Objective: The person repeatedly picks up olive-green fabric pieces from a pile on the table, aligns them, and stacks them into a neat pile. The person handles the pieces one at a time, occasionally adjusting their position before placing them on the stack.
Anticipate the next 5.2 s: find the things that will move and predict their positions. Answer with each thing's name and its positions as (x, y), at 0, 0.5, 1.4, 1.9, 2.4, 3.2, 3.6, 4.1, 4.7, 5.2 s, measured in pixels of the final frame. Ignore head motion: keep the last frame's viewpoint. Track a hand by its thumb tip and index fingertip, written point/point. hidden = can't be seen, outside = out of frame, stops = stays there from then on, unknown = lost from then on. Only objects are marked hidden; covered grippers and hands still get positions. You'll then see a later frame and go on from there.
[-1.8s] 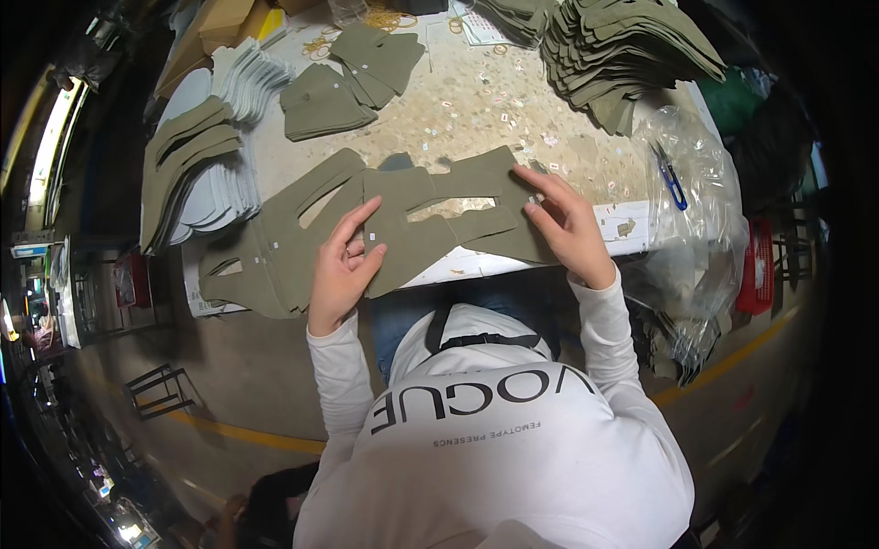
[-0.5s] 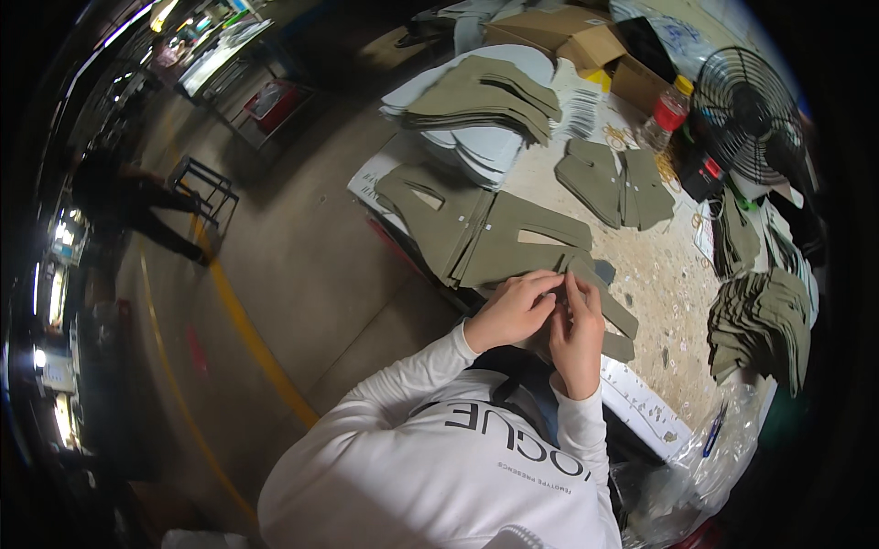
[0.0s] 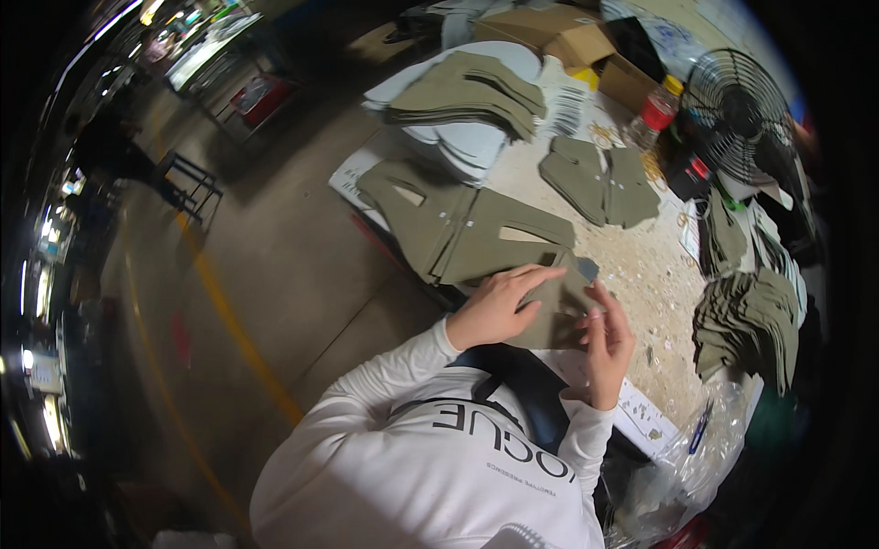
olive slotted fabric piece: (556, 302) (573, 223) hidden hidden hidden hidden hidden hidden hidden hidden
olive slotted fabric piece: (560, 299) (564, 207) (448, 81) stops
olive slotted fabric piece: (488, 233) (488, 233) (488, 233) (488, 233) (488, 233) (502, 234) (580, 300) (617, 342) (623, 344) (626, 338)
left hand: (539, 307)/(562, 270) (563, 198)/(621, 186) (412, 95)/(416, 73) (455, 265)/(438, 252) (460, 260)/(448, 242) (491, 251)/(492, 205) (558, 336)/(582, 281) (482, 243)/(495, 224) (416, 245)/(409, 228) (399, 241)/(399, 235)
right hand: (592, 309)/(597, 280) (638, 320)/(637, 303) (624, 326)/(622, 310) (618, 325)/(616, 310) unknown

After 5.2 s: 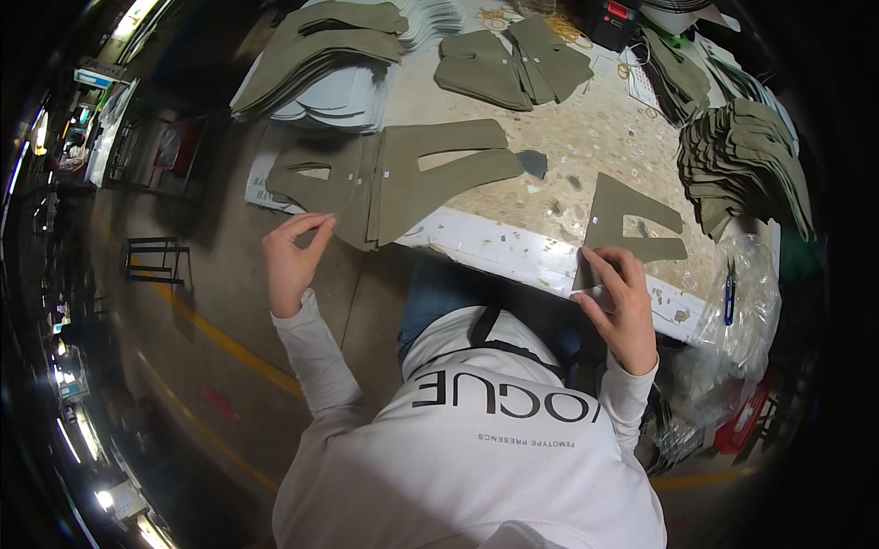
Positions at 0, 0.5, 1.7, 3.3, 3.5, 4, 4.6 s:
olive slotted fabric piece: (343, 185) (365, 181) (546, 242) (545, 240) (544, 241) (503, 248) (504, 230)
blue thread snips: (729, 294) (729, 294) (729, 294) (741, 284) (746, 278) (532, 210) (530, 212)
left hand: (327, 223)/(325, 217) (440, 147)/(438, 140) (466, 199)/(453, 172) (485, 194)/(482, 183) (483, 187)/(484, 175) (477, 189)/(478, 180) (493, 209)/(494, 185)
right hand: (582, 300)/(590, 252) (585, 286)/(594, 251) (596, 272)/(596, 246) (736, 277)/(741, 272) (753, 274)/(754, 269) (524, 216)/(526, 175) (524, 209)/(529, 167)

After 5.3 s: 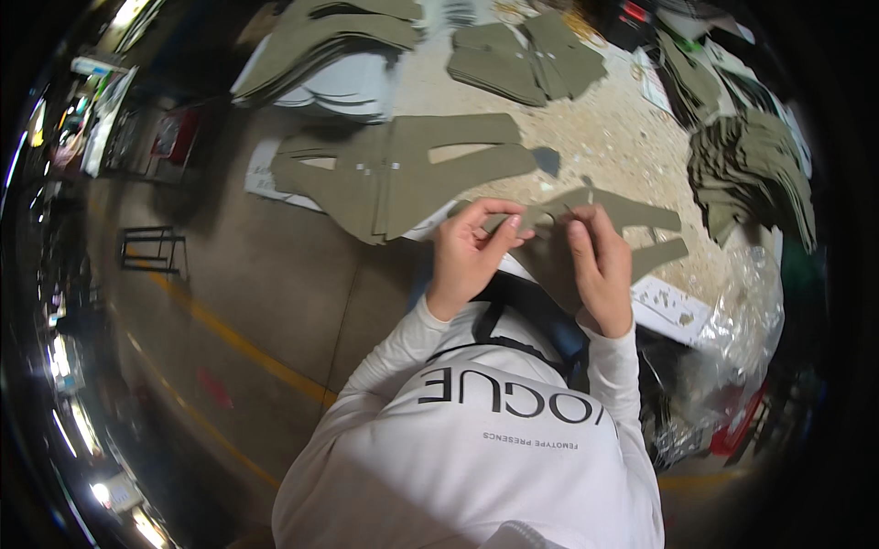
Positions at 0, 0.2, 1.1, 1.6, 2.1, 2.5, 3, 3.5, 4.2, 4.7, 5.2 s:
olive slotted fabric piece: (615, 220) (615, 220) (615, 220) (615, 220) (618, 243) (606, 239) (598, 240) stops
blue thread snips: (560, 232) (563, 238) (596, 247) (732, 284) (719, 291) stops
small olive notched fabric piece: (564, 58) (564, 58) (564, 58) (564, 58) (564, 58) (564, 58) (564, 58) (563, 54) (719, 217) (706, 300) (616, 225)
small olive notched fabric piece: (493, 63) (493, 63) (493, 63) (493, 63) (493, 63) (493, 63) (493, 63) (492, 62) (495, 61) (496, 52) (561, 212)
left hand: (513, 218)/(517, 207) (514, 230)/(509, 198) (499, 206)/(482, 167) (481, 215)/(482, 189) (486, 174)/(481, 146) (534, 248)/(535, 218) (464, 65)/(443, 51) (462, 63)/(444, 51) (461, 58)/(453, 46) (467, 30)/(466, 16) (526, 232)/(532, 201)
right hand: (566, 225)/(568, 217) (548, 239)/(562, 216) (571, 231)/(577, 218) (723, 275)/(735, 267) (621, 286)/(628, 253) (613, 276)/(617, 246) (587, 64)/(603, 56) (585, 45)/(592, 45) (736, 181)/(745, 147) (727, 269)/(725, 244) (617, 269)/(639, 230)

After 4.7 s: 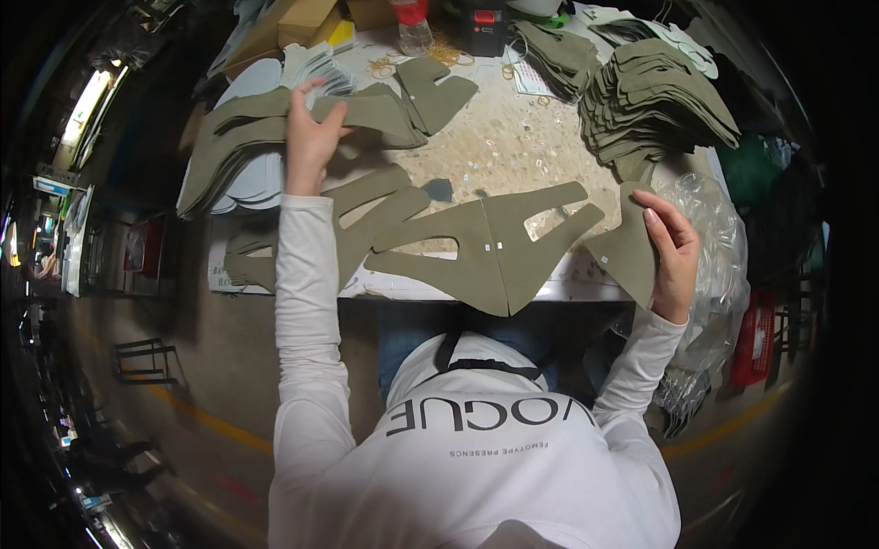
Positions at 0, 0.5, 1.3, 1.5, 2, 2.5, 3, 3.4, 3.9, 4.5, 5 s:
olive slotted fabric piece: (515, 240) (515, 240) (534, 257) (539, 254) (528, 275) (382, 272) (416, 281) (417, 283) (398, 295) (439, 289) (434, 293)
olive slotted fabric piece: (474, 253) (474, 253) (474, 253) (474, 253) (474, 253) (474, 253) (553, 257) (569, 257) (508, 254) (573, 228) (485, 232)
small olive notched fabric piece: (626, 250) (523, 221) (514, 235) (513, 235) (514, 244) (377, 242) (409, 242) (409, 248) (401, 246) (426, 257) (424, 254)
small olive notched fabric piece: (368, 114) (456, 231) (474, 249) (459, 224) (459, 224) (459, 224) (529, 200) (522, 200) (479, 218) hidden hidden
left hand: (343, 102)/(341, 89) (441, 260)/(440, 230) (464, 310)/(463, 282) (435, 285)/(444, 277) (497, 276)/(513, 227) (352, 279)/(350, 246) (385, 278)/(383, 243) (374, 287)/(374, 268) (370, 284)/(373, 262) (411, 294)/(407, 258) (418, 294)/(414, 255)
right hand: (645, 211)/(635, 188) (544, 260)/(554, 216) (545, 297)/(549, 255) (525, 320)/(518, 282) (541, 307)/(537, 287) (499, 258)/(506, 212) (566, 251)/(558, 205) (590, 257)/(572, 198) (531, 250)/(516, 219) (595, 226)/(580, 189) (464, 273)/(447, 230)

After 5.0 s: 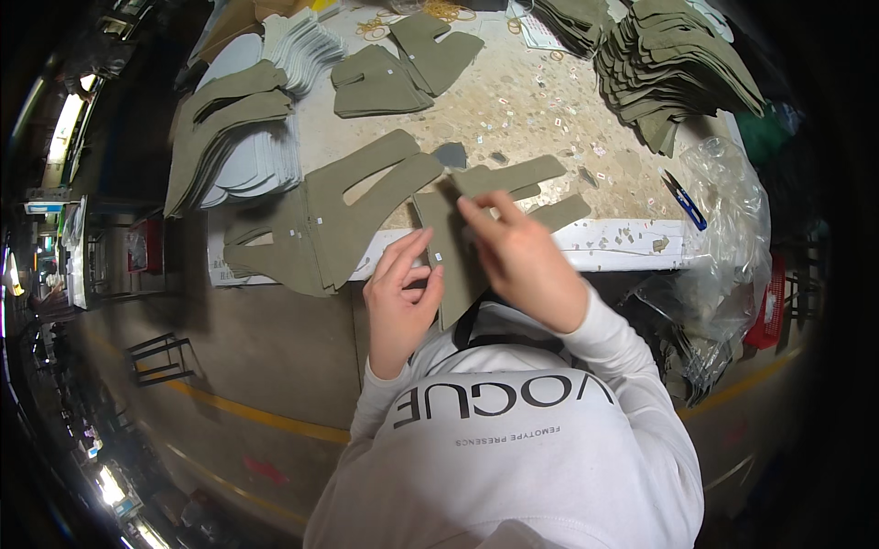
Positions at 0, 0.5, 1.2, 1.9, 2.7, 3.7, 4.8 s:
olive slotted fabric piece: (505, 199) (459, 215) (416, 171) (201, 131) stops
olive slotted fabric piece: (335, 211) (335, 211) (335, 211) (335, 211) (335, 211) (337, 209) (400, 228)
left hand: (436, 270)/(429, 229) (435, 259)/(416, 221) (369, 196)/(413, 139) (170, 177)/(158, 170) (337, 239)/(317, 227) (337, 232)/(318, 220) (389, 251)/(362, 202)
right hand: (486, 245)/(465, 200) (448, 266)/(426, 222) (549, 173)/(536, 158) (550, 178)/(537, 162) (449, 281)/(426, 272) (439, 287)/(423, 274) (423, 247)/(381, 233)

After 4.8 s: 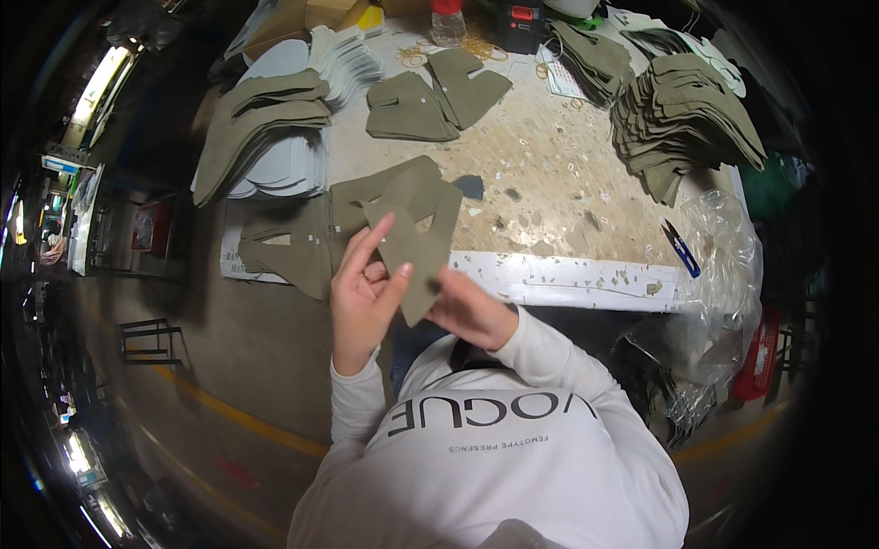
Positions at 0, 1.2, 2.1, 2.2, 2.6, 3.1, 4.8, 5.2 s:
olive slotted fabric piece: (415, 247) (552, 231) (545, 230) (544, 239) stops
olive slotted fabric piece: (302, 244) (301, 241) (497, 239) (499, 245) (497, 252) stops
small olive notched fabric piece: (467, 88) (467, 88) (467, 88) (467, 88) (467, 88) (467, 88) (567, 225) (476, 134)
small olive notched fabric piece: (408, 110) (408, 110) (408, 110) (408, 110) (408, 110) (408, 110) (505, 215) (457, 149)
left hand: (402, 267)/(384, 218) (323, 272)/(309, 263) (506, 289)/(518, 279) (505, 307)/(518, 296) (493, 312)/(503, 296) (387, 136)/(358, 129) (483, 261)/(504, 247) (414, 136)/(426, 125)
right hand: (435, 267)/(396, 250) (562, 264)/(555, 245) (564, 294)/(557, 270) (562, 300)/(555, 279) (561, 318)/(554, 298) (542, 87)/(539, 78) (575, 264)/(585, 227) (563, 296)/(572, 255)

